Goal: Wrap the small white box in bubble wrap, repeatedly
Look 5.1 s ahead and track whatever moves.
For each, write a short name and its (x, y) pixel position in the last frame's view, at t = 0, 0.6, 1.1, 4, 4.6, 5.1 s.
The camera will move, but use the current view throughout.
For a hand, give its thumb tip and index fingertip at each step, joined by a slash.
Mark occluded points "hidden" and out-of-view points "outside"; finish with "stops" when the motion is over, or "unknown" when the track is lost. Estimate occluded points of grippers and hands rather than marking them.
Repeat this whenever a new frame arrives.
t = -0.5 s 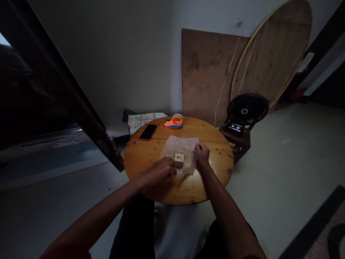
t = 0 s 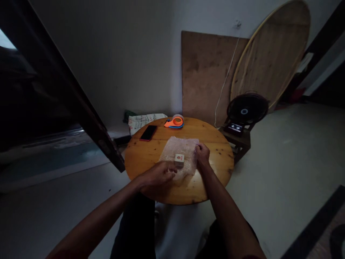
small white box: (180, 160) (180, 160) (180, 160) hidden (208, 159) (208, 159)
bubble wrap sheet: (181, 155) (179, 156) (175, 159) (173, 160) (173, 159) (176, 158)
left hand: (171, 174)/(177, 174) (168, 154)/(169, 156) (164, 155)/(166, 154) (161, 156)/(165, 154) (162, 156)/(165, 154) (169, 158)/(174, 153)

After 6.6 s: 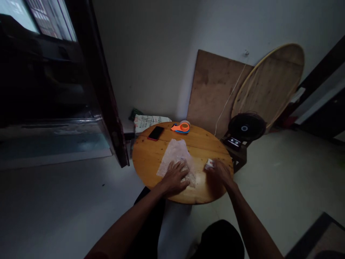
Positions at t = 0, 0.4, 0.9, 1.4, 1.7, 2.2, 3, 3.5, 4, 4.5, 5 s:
small white box: (209, 165) (184, 169) (186, 159) (183, 159) (182, 160) (182, 161) (182, 161) (182, 161) (182, 161) (183, 160) (185, 162)
bubble wrap sheet: (177, 160) (176, 159) (175, 158) (176, 159) (176, 158) (176, 159) (178, 161) (181, 157) (183, 156) stops
left hand: (189, 184)/(191, 173) (188, 182)/(190, 170) (188, 184)/(191, 171) (179, 179)/(179, 167) (178, 179)/(176, 160) (178, 179)/(176, 158) (169, 182)/(173, 176) (173, 171)/(174, 173) (183, 162)/(181, 156) (181, 158)/(179, 158) (181, 159)/(180, 160)
right hand: (211, 168)/(212, 163) (185, 172)/(183, 163) (187, 161)/(186, 157) (183, 163)/(183, 158) (181, 166)/(180, 158) (181, 166)/(181, 161) (190, 168)/(188, 165) (191, 164)/(188, 158) unknown

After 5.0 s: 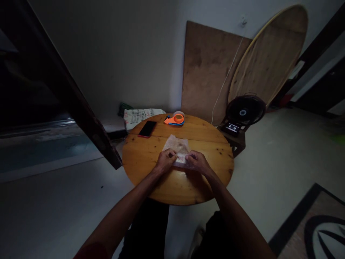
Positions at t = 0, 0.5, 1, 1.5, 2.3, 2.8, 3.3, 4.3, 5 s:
bubble wrap sheet: (178, 152) (180, 153) (180, 153) (177, 151) (174, 154) (175, 155) (178, 152) (183, 150) (185, 154)
left hand: (176, 157)/(175, 158) (177, 158)/(177, 156) (177, 156)/(177, 157) (177, 156)/(177, 156) (167, 159)/(161, 155) unknown
right hand: (187, 157)/(189, 161) (188, 157)/(190, 160) (188, 156)/(187, 154) (181, 164)/(181, 161) (180, 161)/(178, 160) (180, 161)/(178, 161) (180, 160)/(177, 157) (183, 164)/(180, 149) (192, 160)/(194, 158)

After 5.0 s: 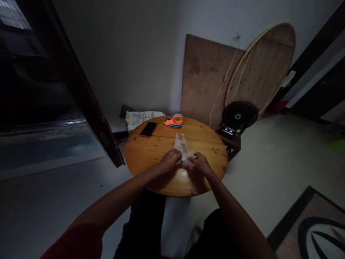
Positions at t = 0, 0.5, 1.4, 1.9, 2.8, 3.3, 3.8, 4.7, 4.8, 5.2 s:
left hand: (181, 161)/(181, 162) (182, 161)/(183, 162) (181, 159)/(185, 154) (179, 158)/(184, 148) (181, 157)/(178, 158) (181, 158)/(179, 153) (180, 160)/(179, 154) (180, 161)/(183, 150) stops
right hand: (190, 158)/(192, 156) (190, 159)/(190, 158) (183, 152)/(183, 150) (182, 159)/(180, 154) (184, 158)/(177, 156) (186, 159)/(177, 158) (186, 145)/(182, 145) (182, 141)/(179, 142) unknown

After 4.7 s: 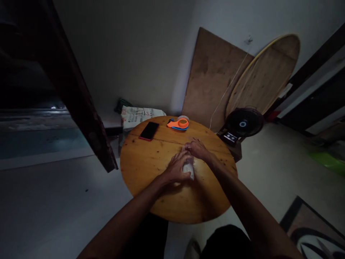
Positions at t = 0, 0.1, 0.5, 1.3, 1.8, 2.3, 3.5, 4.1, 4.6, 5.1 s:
bubble wrap sheet: (189, 165) (188, 164) (187, 161) (188, 160) (187, 158) (189, 157) (188, 171) (187, 173) stops
left hand: (188, 174)/(191, 161) (188, 174)/(193, 162) (188, 174)/(192, 163) (188, 174)/(193, 168) (188, 174)/(193, 167) (188, 173)/(193, 166) (188, 171)/(186, 161) (183, 174)/(187, 169) (182, 179)/(188, 172) (186, 179)/(189, 172)

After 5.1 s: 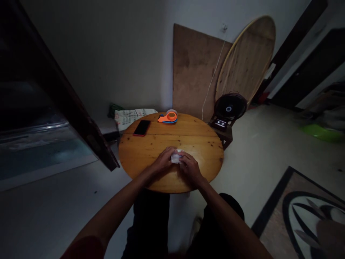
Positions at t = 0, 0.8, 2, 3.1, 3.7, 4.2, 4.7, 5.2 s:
left hand: (177, 160)/(179, 154) (180, 156)/(181, 155) (178, 155)/(179, 152) (177, 154)/(178, 153) (177, 151)/(178, 148) stops
right hand: (181, 162)/(178, 162) (181, 164)/(183, 156) (180, 158)/(179, 152) (180, 157)/(178, 152) (180, 153)/(178, 150) (180, 150)/(178, 148) (179, 146)/(177, 147) (179, 151)/(175, 152)

